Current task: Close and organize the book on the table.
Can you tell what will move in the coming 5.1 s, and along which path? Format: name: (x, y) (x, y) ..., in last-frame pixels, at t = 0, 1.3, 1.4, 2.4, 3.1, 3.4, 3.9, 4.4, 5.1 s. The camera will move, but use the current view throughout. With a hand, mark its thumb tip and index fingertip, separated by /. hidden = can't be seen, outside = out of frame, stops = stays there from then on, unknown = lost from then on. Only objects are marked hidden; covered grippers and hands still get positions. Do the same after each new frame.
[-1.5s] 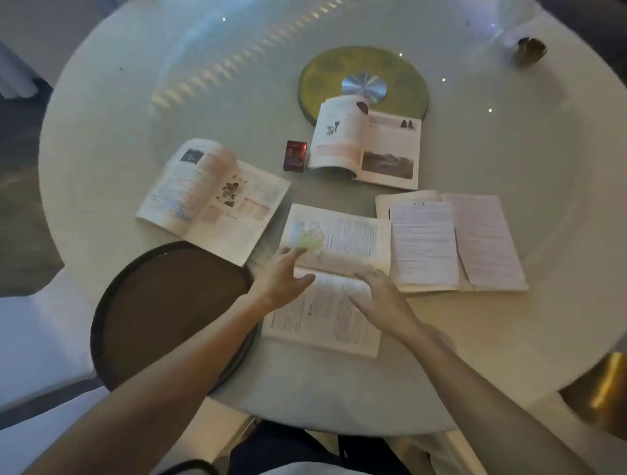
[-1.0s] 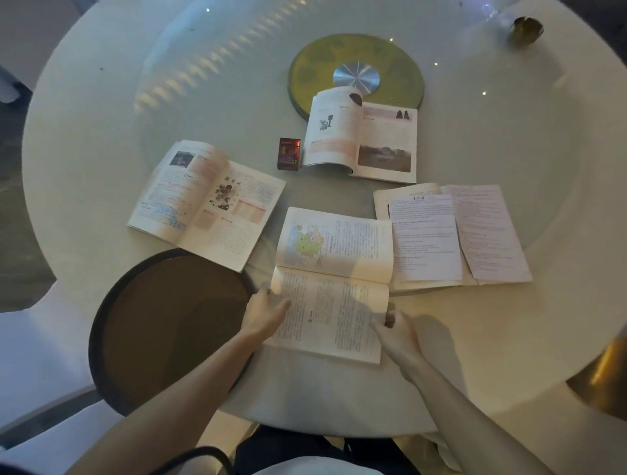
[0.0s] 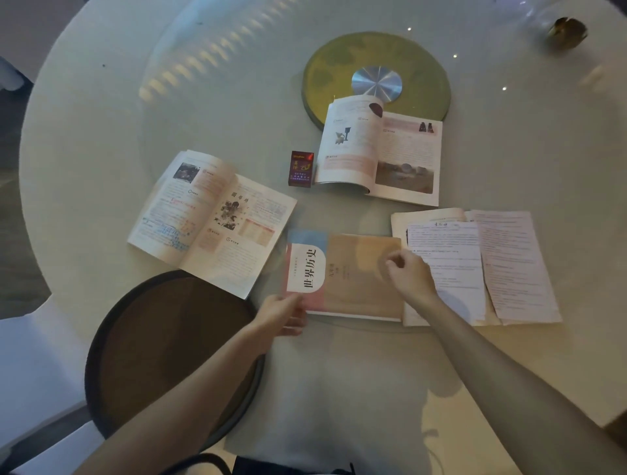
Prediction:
tan-covered World History book: (345, 275) (334, 284) (335, 286) (303, 284) stops
World History textbook with blue battleship cover and loose sheets: (477, 267) (477, 267) (477, 267) (473, 269) (489, 272) (493, 271) (527, 265) (525, 270) (521, 266)
left hand: (306, 298)/(307, 311) (320, 302)/(328, 275) (337, 298)/(338, 276) (431, 281)/(396, 281) (453, 285)/(428, 286) (461, 288)/(440, 284) (526, 266)/(510, 251) (537, 282)/(526, 285) (547, 291)/(523, 283)
right hand: (387, 260)/(382, 256) (381, 317)/(377, 312) (397, 315)/(395, 310) (540, 292)/(551, 290) (553, 294)/(543, 282) (560, 293)/(547, 276) (551, 276)/(542, 261) (562, 271)/(533, 277) (545, 277)/(525, 278)

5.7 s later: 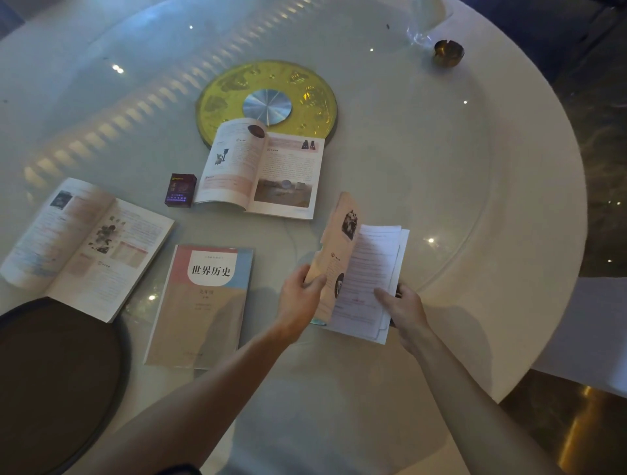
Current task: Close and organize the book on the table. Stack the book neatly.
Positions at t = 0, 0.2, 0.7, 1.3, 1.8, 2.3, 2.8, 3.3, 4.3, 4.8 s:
World History textbook with blue battleship cover and loose sheets: (357, 277) (359, 274) (357, 283) (349, 283) (276, 281) (240, 305) (235, 307) (230, 314) (221, 327) (221, 327)
Chinese History textbook with horse chariot cover: (261, 170) (261, 170) (261, 170) (261, 170) (261, 170) (261, 170) (261, 170) (261, 170) (277, 176) (257, 201)
left hand: (322, 278)/(325, 270) (335, 279)/(336, 281) (355, 300)/(349, 298) (311, 293)/(301, 293) (220, 292)/(221, 291) (163, 322)/(165, 321) (161, 309)/(170, 301) (179, 264)/(175, 253) (245, 209)/(250, 199) (219, 210)/(223, 207)
right hand: (377, 290)/(376, 284) (373, 280)/(373, 278) (389, 276)/(367, 291) (377, 285)/(371, 284) (295, 280)/(289, 277) (237, 319)/(243, 317) (239, 311)/(234, 308) (259, 271)/(271, 267) (292, 216)/(290, 206) (286, 233)/(280, 222)

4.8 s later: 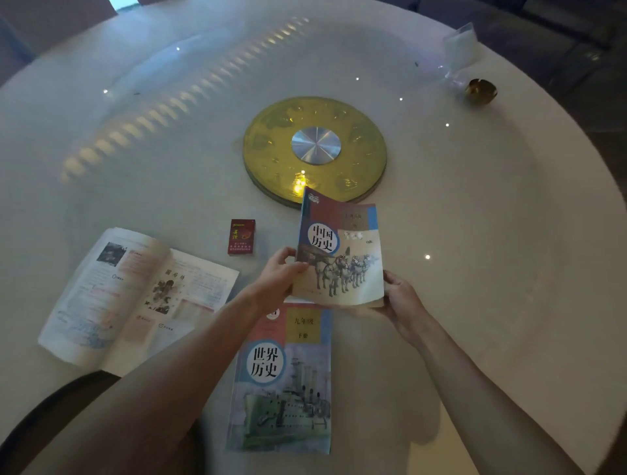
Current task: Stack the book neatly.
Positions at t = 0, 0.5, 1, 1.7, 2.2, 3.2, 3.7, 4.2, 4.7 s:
Chinese History textbook with horse chariot cover: (339, 252) (297, 317) (283, 374) (285, 374) (294, 357) (299, 338) stops
Chinese History textbook with golden relief cover: (137, 302) (137, 302) (137, 302) (137, 302) (137, 302) (149, 310) (146, 310) (165, 320) (174, 324)
left hand: (306, 264)/(306, 260) (251, 353)/(255, 342) (236, 405)/(238, 390) (238, 389)/(243, 385) (250, 373)/(258, 360) (72, 317)/(43, 319) (95, 316)/(67, 320) (120, 341)/(115, 328) (137, 341)/(126, 335)
right hand: (375, 285)/(363, 272) (333, 347)/(328, 343) (323, 393)/(323, 389) (327, 381)/(323, 384) (332, 365)/(326, 369) (197, 341)/(201, 341) (194, 349)/(189, 353) (199, 350)/(188, 358) (202, 349)/(191, 359)

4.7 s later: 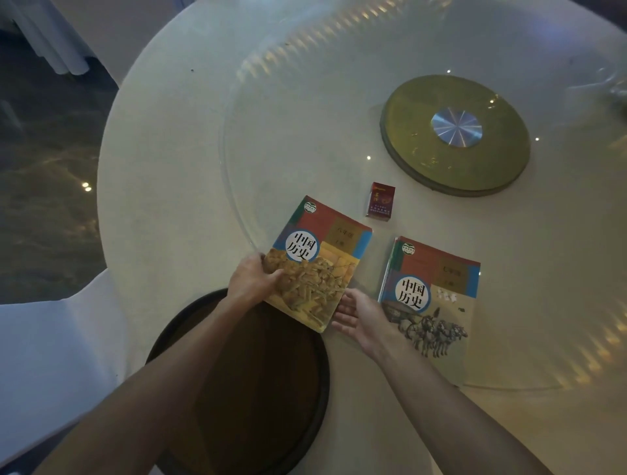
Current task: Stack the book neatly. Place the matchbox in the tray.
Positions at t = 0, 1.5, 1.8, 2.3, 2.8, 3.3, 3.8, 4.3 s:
Chinese History textbook with golden relief cover: (316, 262) (425, 308) (424, 309) (436, 290) stops
small red matchbox: (380, 201) (380, 201) (380, 201) (380, 201) (380, 201) (376, 204) (333, 254) (274, 337)
left hand: (288, 268)/(272, 261) (390, 315)/(385, 299) (386, 323)/(383, 319) (394, 308)/(398, 310) (379, 211)/(364, 204) (366, 214)/(367, 212) (313, 259)/(316, 251) (253, 339)/(255, 327)
right hand: (345, 290)/(333, 297) (458, 342)/(462, 338) (460, 346)/(458, 357) (482, 330)/(484, 341) (438, 226)/(435, 214) (386, 214)/(377, 213) (334, 266)/(335, 267) (274, 350)/(281, 346)

